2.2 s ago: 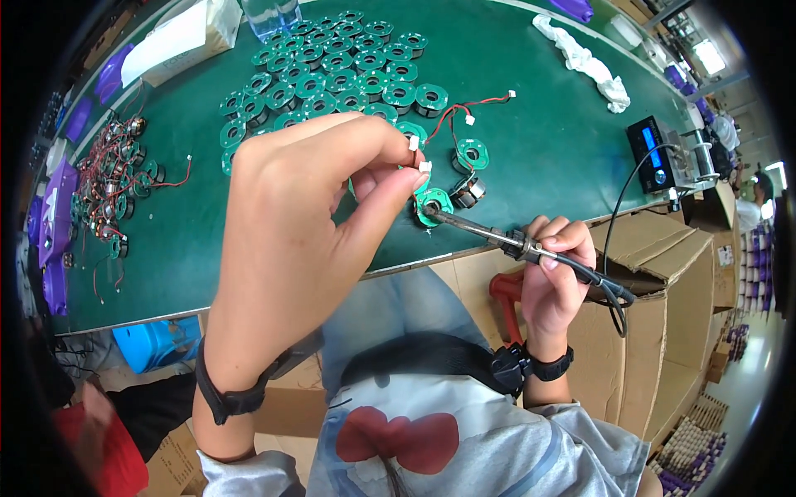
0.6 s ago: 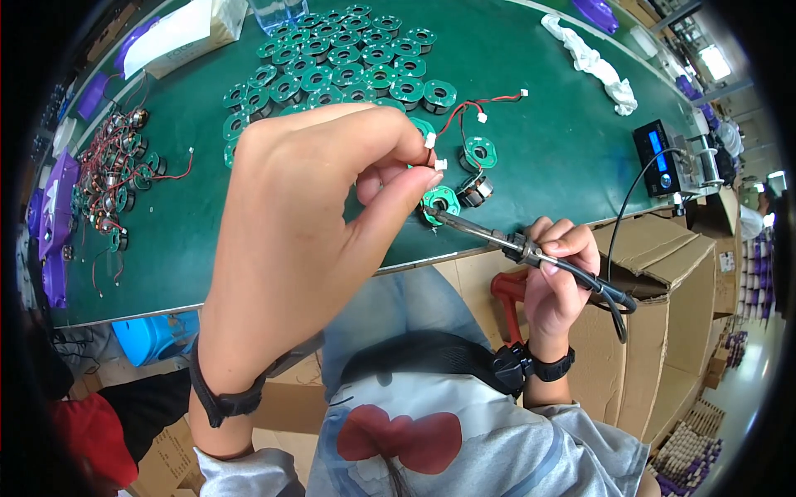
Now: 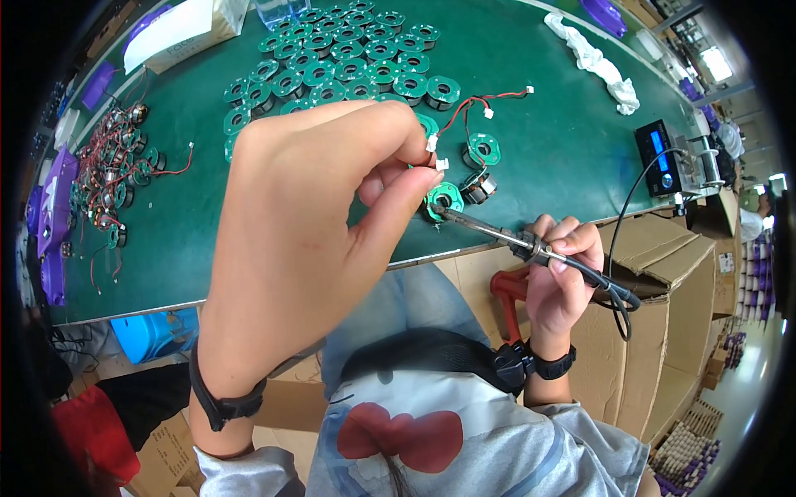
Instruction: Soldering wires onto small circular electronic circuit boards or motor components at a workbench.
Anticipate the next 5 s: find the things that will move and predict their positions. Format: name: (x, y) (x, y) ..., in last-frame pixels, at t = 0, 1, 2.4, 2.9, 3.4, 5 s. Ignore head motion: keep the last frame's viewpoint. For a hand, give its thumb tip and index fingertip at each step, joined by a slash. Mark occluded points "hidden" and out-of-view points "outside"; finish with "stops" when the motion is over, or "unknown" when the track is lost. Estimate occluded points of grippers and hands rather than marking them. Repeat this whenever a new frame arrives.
soldering iron: (539, 250) (536, 250) (536, 251) (538, 251) (580, 262) (518, 226)
red and black wires with white connectors: (434, 159) (434, 159) (427, 152) (431, 148) (368, 184) hidden
left hand: (412, 167)/(398, 165) (410, 167)/(396, 168) (405, 161)/(387, 164) (410, 157)/(390, 162) (349, 173)/(352, 168) unknown
right hand: (552, 262)/(563, 252) (551, 262)/(561, 252) (553, 260)/(563, 251) (560, 260)/(565, 251) (604, 270)/(605, 264) (530, 236)/(543, 227)

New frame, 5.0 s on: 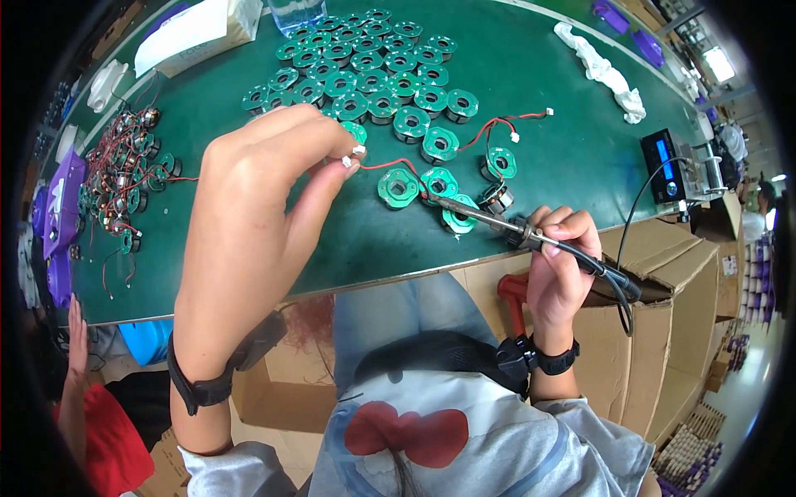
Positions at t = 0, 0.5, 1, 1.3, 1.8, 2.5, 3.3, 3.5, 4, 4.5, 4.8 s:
soldering iron: (532, 236) (531, 236) (531, 236) (531, 235) (550, 230) (609, 244) (615, 255) stops
red and black wires with white connectors: hidden (373, 165) (373, 168) (373, 170) (327, 189) hidden hidden hidden hidden hidden hidden
red and black wires with white connectors: (494, 122) (494, 122) (494, 122) (494, 122) (494, 122) (494, 122) (506, 119) (531, 124) (538, 96) (517, 111) (528, 92)
round green circuit board with coil: (500, 164) (500, 164) (500, 164) (500, 164) (500, 164) (500, 164) (500, 164) (516, 158) (521, 145) (516, 136) (516, 136)
round green circuit board with coil: (495, 199) (495, 199) (495, 199) (495, 199) (495, 199) (495, 199) (504, 204) (515, 184) (527, 171) (505, 160) (505, 156)
round green circuit board with coil: (439, 144) (439, 144) (439, 144) (439, 144) (439, 144) (439, 144) (477, 164) (500, 172) (499, 179) (470, 177) (514, 183)
right hand: (544, 245)/(556, 237) (542, 245)/(557, 239) (542, 245)/(554, 239) (542, 243)/(557, 237) (571, 242)/(573, 235) (635, 256)/(631, 252) (636, 267)/(631, 261) stops

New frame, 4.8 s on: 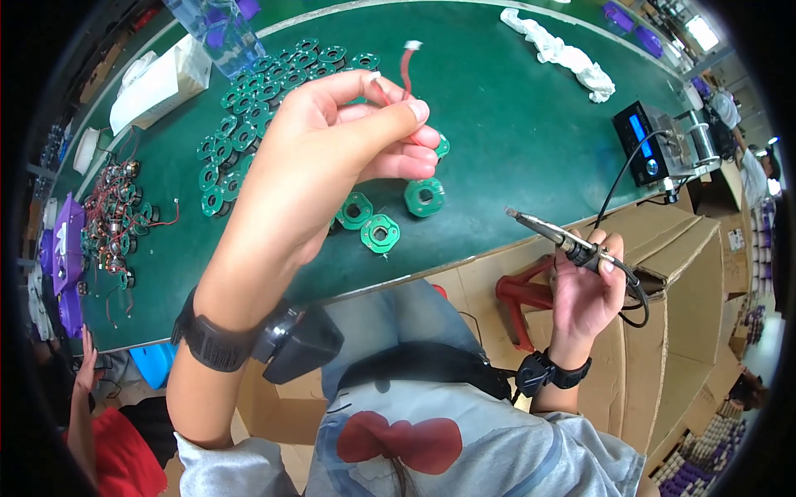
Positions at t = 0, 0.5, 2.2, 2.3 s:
soldering iron: (582, 252) (569, 244) (512, 239) (512, 239)
red and black wires with white connectors: (408, 99) (375, 135) (358, 171) (359, 172)
round green circuit board with coil: (406, 171) (402, 166) (388, 177) (388, 177)
left hand: (424, 105)/(418, 117) (374, 135)/(367, 138) (358, 176)/(351, 176) (356, 176)/(350, 178)
right hand: (605, 262)/(604, 258) (593, 250)/(594, 245) (527, 247)/(538, 240) (527, 247)/(538, 240)

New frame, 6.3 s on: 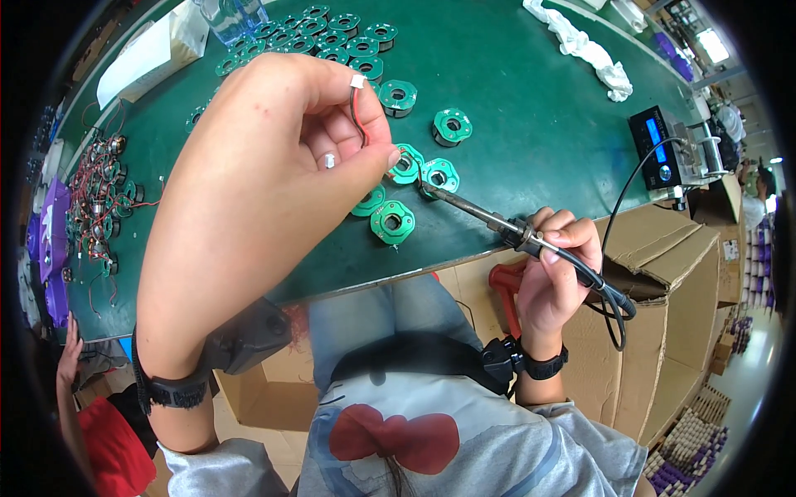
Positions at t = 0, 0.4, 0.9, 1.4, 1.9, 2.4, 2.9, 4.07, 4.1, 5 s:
soldering iron: (527, 239) (528, 239) (522, 238) (512, 251) (518, 244) (533, 245) (539, 238) (537, 223) (539, 221) (500, 214)
red and black wires with white connectors: (374, 148) (376, 147) (368, 146) (359, 168) (367, 164) (379, 158) (361, 158) (360, 159) (357, 157) (334, 137)
left hand: (373, 155)/(363, 155) (377, 156)/(365, 153) (367, 153)/(357, 152) (342, 170)/(330, 159) (344, 167)/(332, 144) (371, 167)/(360, 155) (355, 156)/(346, 153) (345, 152)/(340, 148) (340, 152)/(336, 148) (311, 131)/(311, 131)
right hand: (543, 251)/(555, 244) (543, 251)/(555, 244) (537, 250)/(549, 243) (508, 259)/(521, 250) (519, 250)/(538, 249) (543, 255)/(555, 251) (552, 251)/(567, 245) (563, 239)/(571, 230) (564, 234)/(571, 225) (513, 223)/(529, 219)

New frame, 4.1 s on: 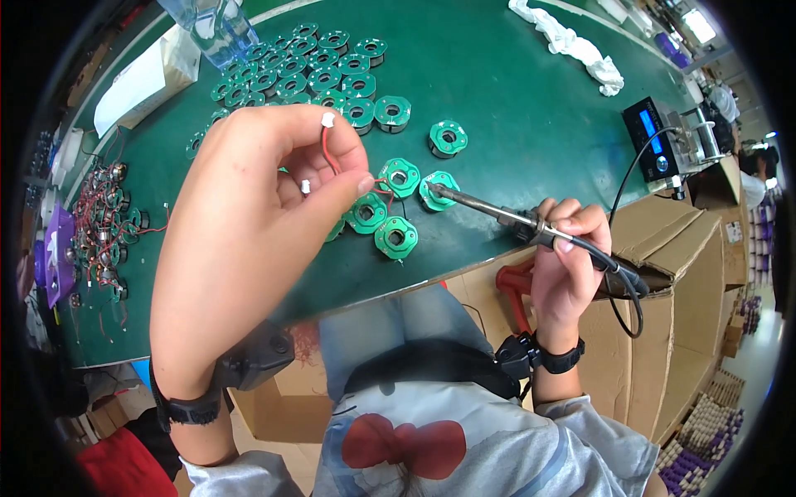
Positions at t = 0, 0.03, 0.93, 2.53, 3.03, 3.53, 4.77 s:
soldering iron: (539, 229) (540, 226) (501, 222) (499, 223) (498, 222) (498, 223) (551, 215)
red and black wires with white connectors: (361, 180) (357, 179) (334, 160) (337, 167) (339, 168) (336, 171) (275, 212)
left hand: (345, 175)/(340, 170) (340, 174)/(337, 171) (310, 155)/(310, 155) (304, 169)/(307, 160) (309, 171)/(311, 162) (306, 173)/(307, 167) (251, 228)/(249, 218)
right hand: (565, 242)/(571, 232) (565, 237)/(572, 228) (514, 230)/(529, 226) (517, 233)/(531, 224) (517, 232)/(531, 226) (516, 233)/(530, 227) (572, 228)/(577, 221)

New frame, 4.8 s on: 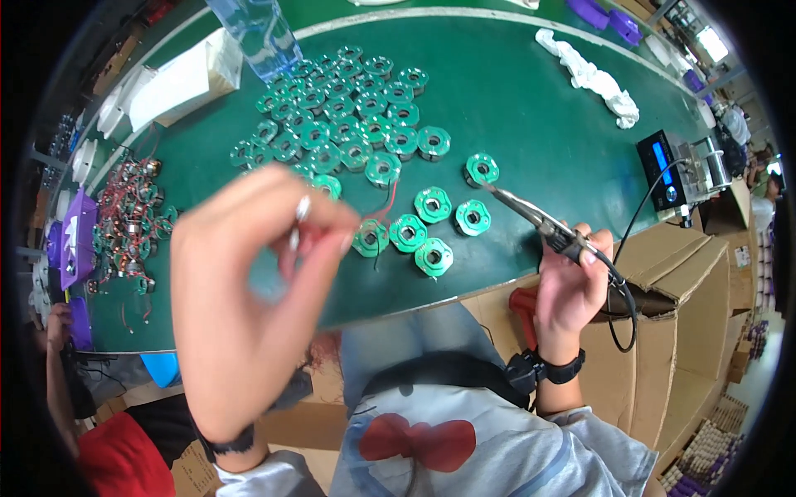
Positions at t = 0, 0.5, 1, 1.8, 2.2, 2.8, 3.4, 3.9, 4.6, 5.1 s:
soldering iron: (568, 242) (583, 252) (631, 271) (589, 178) (601, 180) (591, 190) (594, 186) (598, 191) (593, 182) (599, 187)
left hand: (322, 241)/(325, 232) (235, 381)/(232, 385) unknown
right hand: (586, 255)/(591, 248) (594, 263)/(600, 262) (640, 279)/(640, 280) (620, 202)/(621, 197) (622, 196)/(625, 196) (615, 202)/(617, 201) (619, 198)/(617, 195) (623, 207)/(621, 211) (622, 197)/(618, 193) (625, 206)/(621, 208)

